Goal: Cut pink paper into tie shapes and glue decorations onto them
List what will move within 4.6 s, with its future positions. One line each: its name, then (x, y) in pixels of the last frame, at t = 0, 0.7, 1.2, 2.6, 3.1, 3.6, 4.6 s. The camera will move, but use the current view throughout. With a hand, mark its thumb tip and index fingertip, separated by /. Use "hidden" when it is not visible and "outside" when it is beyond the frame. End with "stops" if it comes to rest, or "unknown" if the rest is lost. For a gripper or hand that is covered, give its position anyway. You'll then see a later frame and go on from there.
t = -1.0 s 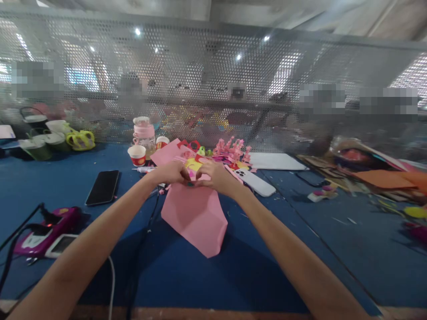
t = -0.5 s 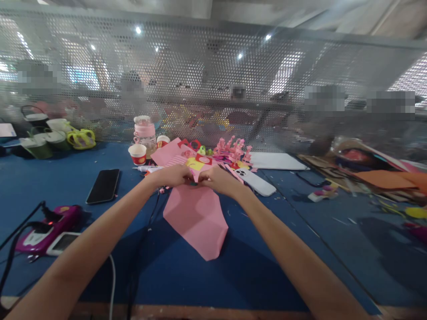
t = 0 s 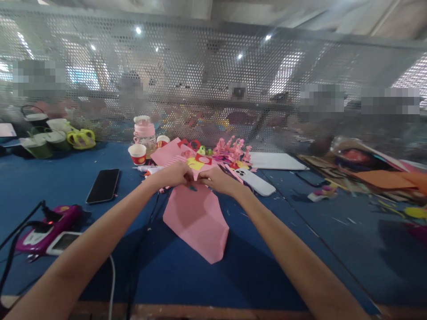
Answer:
pink paper cutout with folded edges: (197, 221) (205, 218) (201, 220) (199, 224) (199, 227) (204, 227) (208, 219)
right hand: (197, 181)/(197, 187) (196, 182)/(197, 188) (204, 194)/(208, 188) (199, 199)/(206, 193) (194, 183)/(204, 189) (191, 179)/(194, 186) (192, 179)/(191, 183)

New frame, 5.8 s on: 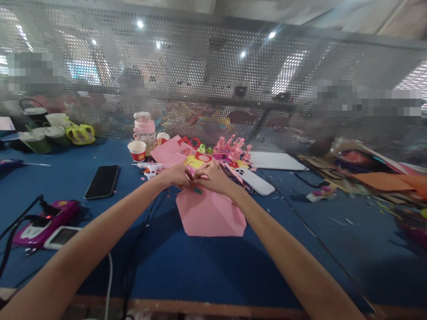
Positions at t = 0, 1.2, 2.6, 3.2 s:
left hand: (191, 189)/(193, 182) (190, 189)/(194, 188) (192, 191)/(194, 187) (197, 195)/(195, 191)

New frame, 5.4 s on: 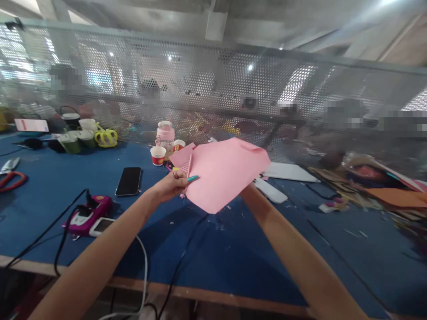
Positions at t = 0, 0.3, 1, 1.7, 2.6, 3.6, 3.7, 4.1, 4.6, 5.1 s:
pink paper cutout with folded edges: (223, 172) (207, 178) (214, 194) (214, 195) (214, 196) (209, 233) (209, 239) (214, 246) stops
white hot glue gun: hidden (303, 151) (227, 175) (226, 175) (226, 175) (258, 194) (254, 192) (263, 198) stops
left hand: (194, 182)/(184, 182) (194, 185)/(187, 184) (205, 195)/(200, 195) (202, 195)/(198, 195) (203, 196)/(199, 195) (189, 211)/(190, 204) (189, 213)/(191, 206) (195, 217)/(194, 212) (197, 215)/(196, 213) (199, 215)/(195, 214)

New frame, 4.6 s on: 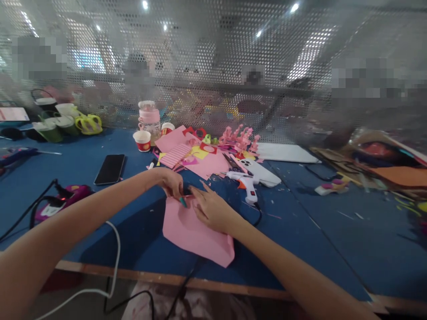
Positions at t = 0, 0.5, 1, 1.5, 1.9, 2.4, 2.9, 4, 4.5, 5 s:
left hand: (180, 202)/(180, 200) (182, 203)/(179, 201) (187, 210)/(187, 191) (188, 212)/(188, 190) (184, 211)/(188, 193) (188, 213)/(189, 195) (188, 210)/(181, 182) (179, 196)/(183, 193) (180, 194)/(182, 189) (178, 192)/(181, 191)
right hand: (194, 206)/(188, 190) (191, 209)/(189, 190) (193, 212)/(188, 188) (193, 213)/(189, 188) (195, 212)/(189, 186) (211, 186)/(215, 169) (213, 183)/(214, 173) (206, 185)/(214, 195) (210, 183)/(214, 192) (213, 183)/(216, 191)

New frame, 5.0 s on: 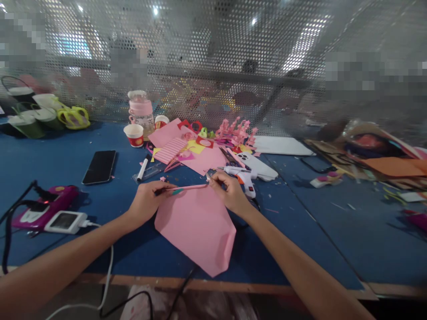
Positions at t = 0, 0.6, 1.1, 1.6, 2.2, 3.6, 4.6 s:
pink paper cutout with folded edges: (197, 226) (195, 223) (190, 214) (182, 186) (187, 197) (99, 109) (180, 163)
white hot glue gun: (244, 179) (244, 179) (244, 179) (244, 179) (244, 179) (129, 157) (135, 157)
left hand: (174, 190)/(177, 188) (174, 186)/(176, 184) (168, 178)/(168, 178) (155, 167)/(154, 174) (166, 179)/(163, 176) (79, 108)/(64, 82) (175, 134)/(178, 127)
right hand: (209, 179)/(213, 188) (217, 173)/(219, 184) (245, 156)/(243, 169) (255, 152)/(247, 165) (225, 152)/(219, 160) (139, 161)/(155, 146) (230, 174)/(242, 164)

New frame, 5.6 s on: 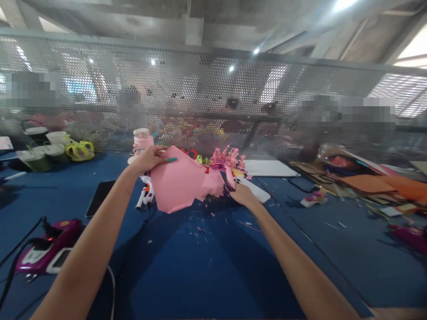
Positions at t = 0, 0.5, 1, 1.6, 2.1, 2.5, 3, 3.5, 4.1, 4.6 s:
pink paper cutout with folded edges: (176, 180) (172, 180) (185, 224) (179, 219) (183, 188) (177, 180) (181, 188) (192, 167) (177, 155) (170, 173)
large blue-handled scissors: (228, 190) (232, 181) (225, 188) (222, 191) (232, 181) (225, 185) (223, 190) (234, 183) (221, 195) (215, 203)
left hand: (173, 160)/(173, 151) (170, 156)/(168, 153) (196, 198)/(205, 192) (194, 195)/(202, 168) (183, 170)/(180, 158) (174, 154)/(171, 149) (181, 157)/(178, 149) (190, 167)/(187, 150) (171, 159)/(171, 143) (165, 182)/(162, 162)
right hand: (227, 191)/(226, 188) (231, 169)/(223, 183) (214, 181)/(214, 191) (205, 193)/(213, 193) (216, 182)/(222, 181) (213, 185)/(217, 185) (206, 191)/(207, 190) (218, 179)/(215, 183) (205, 188)/(206, 199) (197, 193)/(206, 207)

